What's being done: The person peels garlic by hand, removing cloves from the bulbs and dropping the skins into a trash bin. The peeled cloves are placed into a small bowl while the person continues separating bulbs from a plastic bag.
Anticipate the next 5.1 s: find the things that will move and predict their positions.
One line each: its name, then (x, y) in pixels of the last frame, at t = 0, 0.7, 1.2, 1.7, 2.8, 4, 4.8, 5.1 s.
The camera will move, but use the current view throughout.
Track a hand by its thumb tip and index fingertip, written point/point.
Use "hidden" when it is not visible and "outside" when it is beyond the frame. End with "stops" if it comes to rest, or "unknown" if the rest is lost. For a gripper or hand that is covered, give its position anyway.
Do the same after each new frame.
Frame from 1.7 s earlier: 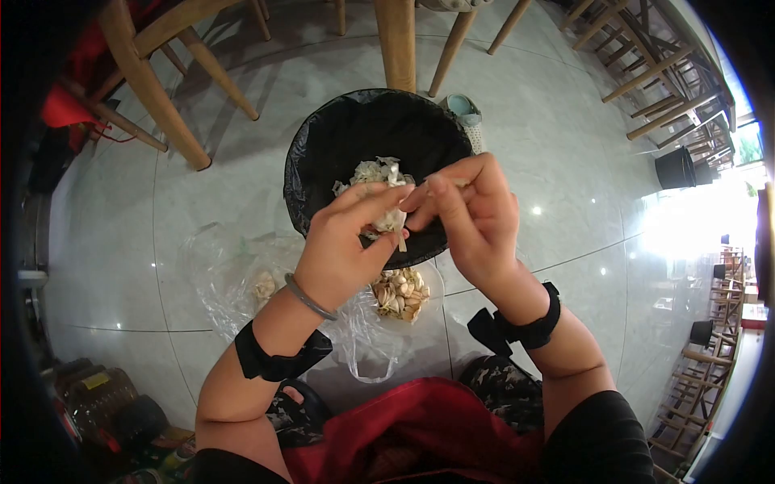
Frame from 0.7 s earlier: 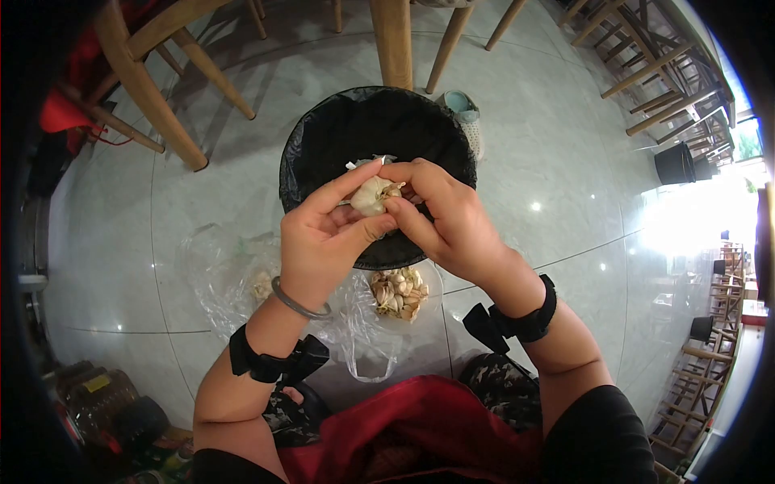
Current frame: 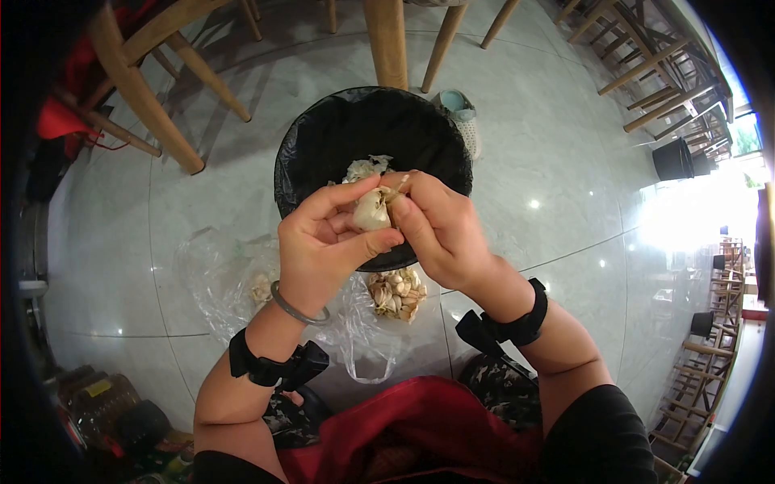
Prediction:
partly separated garlic bulb: (375, 208) (370, 203) (383, 200) (374, 201) (355, 207) (363, 211) (366, 200) (363, 189)
left hand: (391, 239)/(376, 179) (373, 219)/(377, 176) (378, 213)/(370, 200) (383, 211)/(371, 203) (379, 208)/(376, 188) (374, 221)/(372, 189) (368, 211)/(372, 171) (370, 203)/(368, 163)
right hand: (393, 206)/(388, 191) (407, 194)/(394, 175) (400, 189)/(378, 178) (398, 190)/(392, 180) (390, 211)/(399, 155) (397, 188)/(400, 177) (398, 191)/(398, 181) (410, 176)/(409, 157)

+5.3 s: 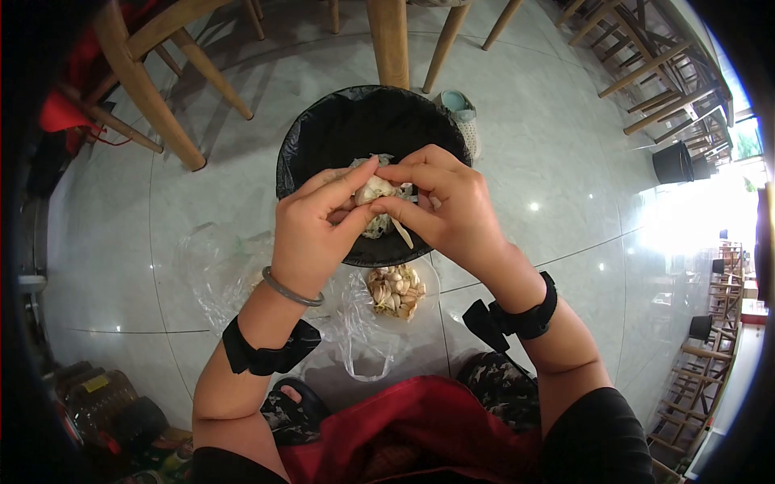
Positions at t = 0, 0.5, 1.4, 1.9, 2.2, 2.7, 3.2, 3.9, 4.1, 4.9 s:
partly separated garlic bulb: (375, 191) (379, 194) (379, 190) (369, 205) (366, 200) (321, 192) hidden hidden hidden hidden
whole white garlic bulb: hidden hidden hidden hidden hidden hidden hidden hidden (277, 298) (344, 149)
left hand: (373, 203)/(375, 161) (375, 208)/(379, 167) (388, 196)/(380, 176) (356, 197)/(370, 192) (365, 185)/(373, 188) (317, 166)/(339, 179) (327, 219)/(337, 236) (277, 316)/(268, 307) (283, 327)/(274, 311) (390, 136)/(365, 141)
right hand: (387, 201)/(387, 177) (402, 182)/(395, 171) (399, 166)/(383, 196) (388, 184)/(375, 210) (390, 184)/(384, 208) (392, 182)/(403, 158) (357, 255)/(360, 252) (374, 322)/(372, 311) (373, 330)/(373, 313) (380, 174)/(375, 130)

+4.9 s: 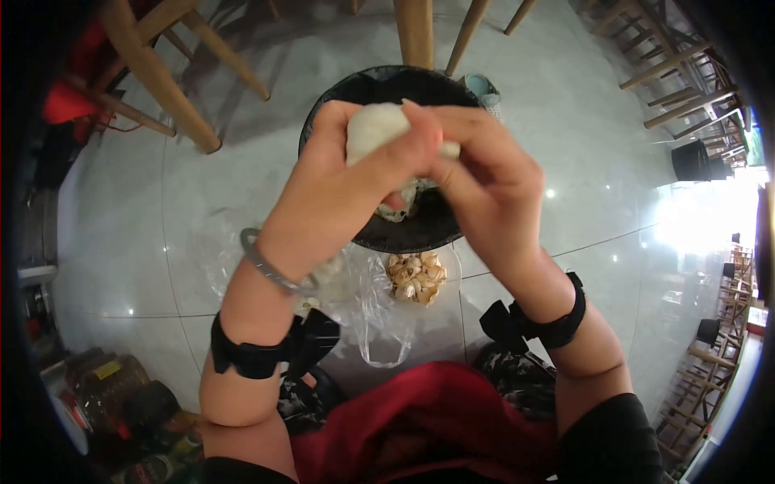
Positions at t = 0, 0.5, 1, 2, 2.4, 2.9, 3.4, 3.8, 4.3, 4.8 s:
whole white garlic bulb: (379, 133) (365, 95) (368, 156) (394, 162) (357, 161) (376, 180) (384, 175) (391, 177) (350, 139) (388, 153)
left hand: (433, 121)/(400, 125) (373, 51)/(373, 68) (384, 139)/(372, 150) (410, 177)/(402, 129) (368, 181)/(362, 125) (393, 179)/(392, 150) (376, 148)/(395, 134) (389, 145)/(405, 153) (331, 122)/(358, 104) (382, 135)/(391, 133)
right hand: (417, 160)/(414, 114) (404, 101)/(398, 92) (402, 173)/(410, 169) (435, 144)/(428, 147) (436, 162)/(423, 133) (396, 200)/(405, 197) (412, 175)/(421, 178) (426, 170)/(431, 165) (459, 155)/(471, 150) (396, 148)/(394, 145)

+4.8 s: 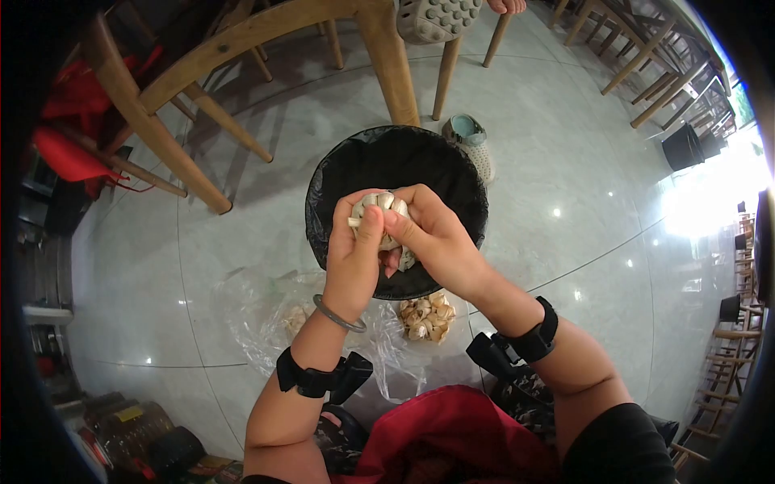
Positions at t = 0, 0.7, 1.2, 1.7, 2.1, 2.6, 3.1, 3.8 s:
whole white garlic bulb: (380, 218) (360, 221) (393, 198) (377, 225) (376, 228) (389, 216) (385, 230) (397, 199)
left hand: (373, 203)/(382, 197) (334, 187)/(366, 195) (372, 198)/(379, 179) (355, 204)/(374, 192) (351, 196)/(371, 187) (386, 204)/(399, 193) (358, 194)/(383, 194) (370, 194)/(392, 188)
right hand: (386, 214)/(385, 209) (421, 216)/(417, 201) (408, 192)/(394, 174) (380, 238)/(394, 206) (389, 237)/(379, 197) (398, 225)/(407, 184) (392, 241)/(396, 194) (408, 209)/(407, 176)

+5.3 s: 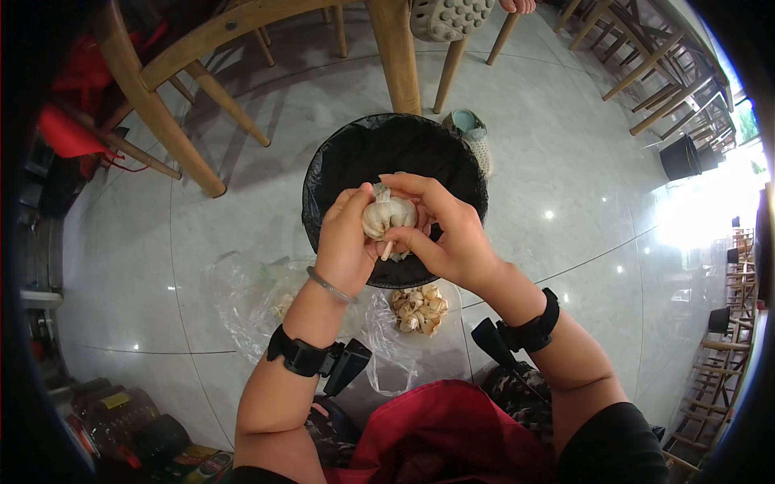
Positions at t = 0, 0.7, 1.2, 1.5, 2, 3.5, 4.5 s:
whole white garlic bulb: (389, 218) (398, 191) (396, 197) (396, 193) (404, 219) (368, 194) (359, 195)
handful of garlic cloves: hidden hidden hidden hidden hidden (435, 208) (430, 233)
left hand: (367, 189)/(381, 189) (405, 202)/(396, 167) (392, 195)/(393, 165) (402, 210)/(381, 170) (415, 226)/(410, 196) (358, 185)/(361, 165) (333, 169)/(359, 178)
right hand: (396, 233)/(392, 179) (418, 180)/(413, 175) (432, 185)/(427, 181) (414, 187)/(416, 181) (416, 196)/(419, 204) (453, 173)/(422, 178) (422, 193)/(405, 191)

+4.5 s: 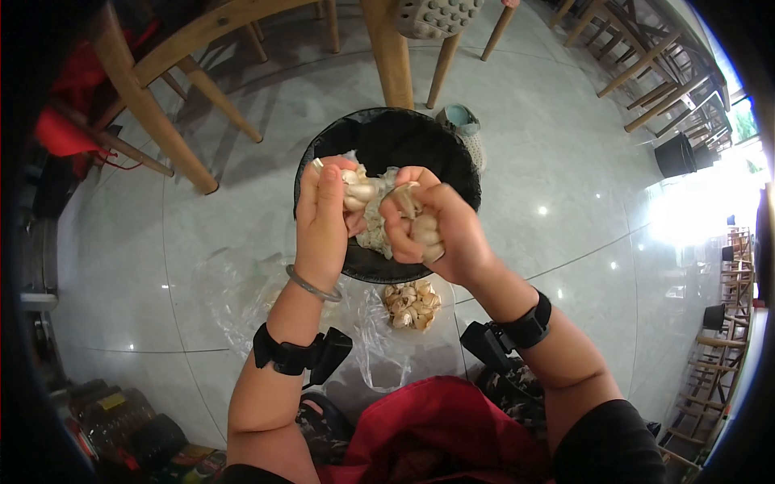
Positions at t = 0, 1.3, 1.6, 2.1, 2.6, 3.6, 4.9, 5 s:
whole white garlic bulb: (350, 189) (332, 198) (322, 191) (380, 198) (394, 205) (385, 191) (372, 208) (379, 213)
handful of garlic cloves: (423, 227) (394, 267) (399, 313) hidden hidden hidden hidden hidden
left hand: (324, 163)/(351, 172) (299, 168)/(334, 177) (291, 166)/(321, 171) (393, 205)/(385, 171) (412, 222)/(403, 169) (368, 182)/(382, 155) (366, 194)/(369, 180) (374, 199)/(376, 185)
right hand: (414, 186)/(397, 184) (388, 258)/(357, 257) (396, 329)/(387, 318) (413, 192)/(408, 180) (412, 219)/(402, 190) (428, 174)/(414, 171) (401, 191)/(392, 215) (398, 194)/(390, 214)

